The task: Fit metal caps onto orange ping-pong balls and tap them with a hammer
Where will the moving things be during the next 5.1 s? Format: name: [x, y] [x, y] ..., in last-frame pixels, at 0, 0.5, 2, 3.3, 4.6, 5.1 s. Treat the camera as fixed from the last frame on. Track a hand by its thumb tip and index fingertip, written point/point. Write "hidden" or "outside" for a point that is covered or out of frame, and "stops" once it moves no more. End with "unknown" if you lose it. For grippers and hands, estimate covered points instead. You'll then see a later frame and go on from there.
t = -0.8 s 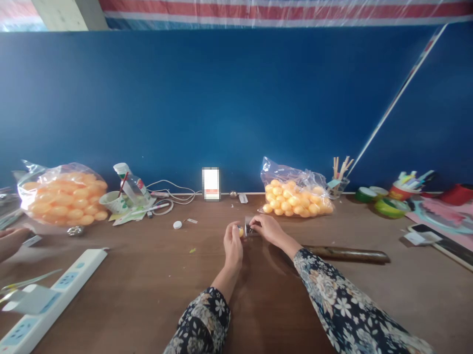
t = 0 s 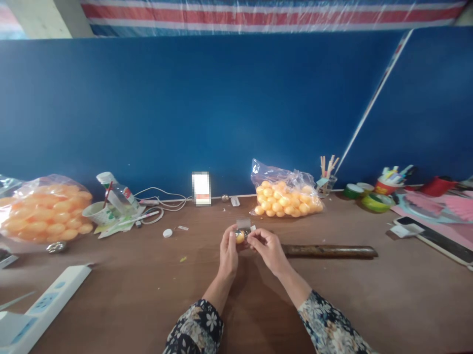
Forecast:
orange ping-pong ball with metal caps: [239, 237] [247, 238] stops
left hand: [234, 232]/[238, 227] [242, 235]/[245, 229] [245, 237]/[247, 228] stops

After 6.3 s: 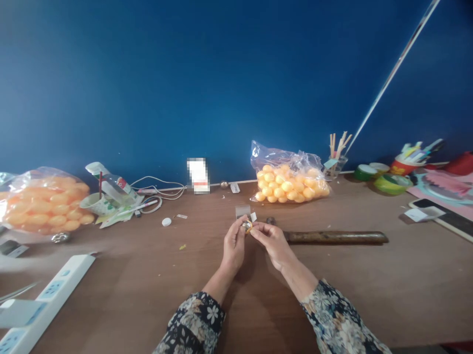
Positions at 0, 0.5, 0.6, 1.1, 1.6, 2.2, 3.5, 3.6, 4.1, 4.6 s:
orange ping-pong ball with metal caps: [247, 227] [246, 228] [246, 228] [246, 227] [247, 226] [247, 225] [244, 225] [244, 226] [257, 234] [258, 236]
claw hammer with wooden handle: [326, 238] [326, 238] [326, 238] [326, 238] [326, 238] [326, 238] [319, 275] [323, 287] [327, 309] [314, 313]
right hand: [251, 230]/[252, 233] [249, 231]/[251, 234] [249, 231]/[251, 233] [249, 229]/[253, 230] [252, 227]/[253, 228] [251, 228]/[253, 229] [319, 278]/[311, 271] [321, 287]/[314, 281] [304, 283]/[295, 274] [292, 280]/[286, 276]

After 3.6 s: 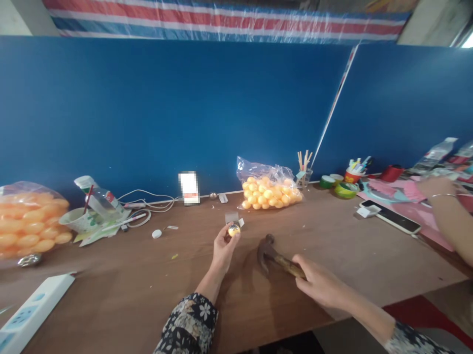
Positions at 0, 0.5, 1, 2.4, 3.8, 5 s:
orange ping-pong ball with metal caps: [234, 230] [246, 236] [247, 238] [242, 234] [243, 235] [248, 238]
claw hammer with wooden handle: [302, 273] [299, 276] [291, 284] [292, 281] [293, 275] [291, 280]
left hand: [239, 233]/[233, 223] [250, 241]/[246, 230] [251, 242]/[247, 231] [245, 238]/[242, 229] [244, 238]/[244, 227] [249, 242]/[249, 228]
right hand: [301, 277]/[295, 272] [284, 265]/[278, 263] [275, 266]/[271, 267] [277, 268]/[274, 269] [277, 261]/[273, 262] [276, 264]/[273, 265]

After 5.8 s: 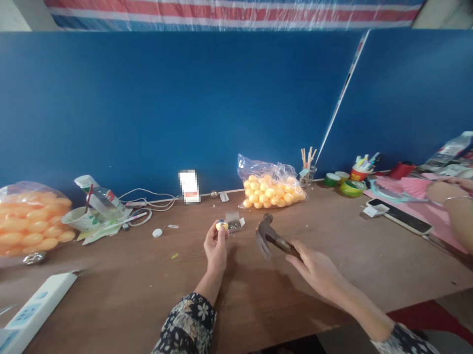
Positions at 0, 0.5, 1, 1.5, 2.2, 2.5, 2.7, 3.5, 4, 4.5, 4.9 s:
orange ping-pong ball with metal caps: [222, 226] [222, 227] [223, 227] [220, 228] [221, 227] [222, 228] [225, 226] [237, 231] [241, 234] [246, 236] [248, 237]
claw hammer with wooden handle: [303, 258] [316, 255] [310, 241] stops
small silver metal cap: hidden hidden hidden hidden hidden hidden [234, 221] [245, 232] [246, 231] [249, 230] [249, 230]
left hand: [222, 226]/[220, 221] [224, 227]/[221, 222] [225, 227]/[221, 223] [221, 227]/[220, 224] [222, 228]/[219, 224] [223, 228]/[219, 223] [227, 228]/[221, 220] [243, 235]/[235, 226] [238, 233]/[239, 229] [242, 234]/[244, 229] [243, 235]/[243, 233]
right hand: [289, 255]/[290, 256] [288, 249]/[286, 245] [287, 240]/[283, 236] [248, 223]/[247, 225] [235, 223]/[236, 229] [234, 223]/[234, 227] [238, 221]/[235, 223] [248, 231]/[247, 230] [248, 232]/[247, 233] [251, 229]/[249, 229] [251, 229]/[249, 229]

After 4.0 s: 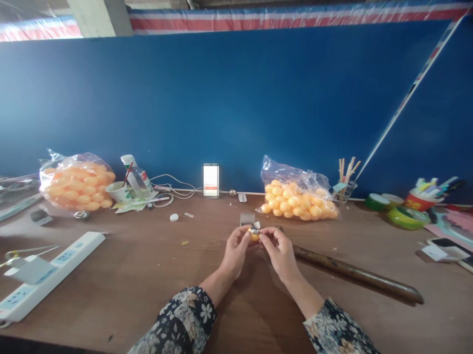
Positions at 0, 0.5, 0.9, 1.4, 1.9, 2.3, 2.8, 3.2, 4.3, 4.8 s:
right hand: [261, 234]/[261, 235] [265, 231]/[263, 231] [265, 232]/[263, 232] [265, 231]/[262, 232] [266, 230]/[264, 231] [266, 230]/[264, 231] [267, 231]/[263, 232] [269, 230]/[266, 231] [265, 235]/[263, 236] [265, 234]/[262, 232]

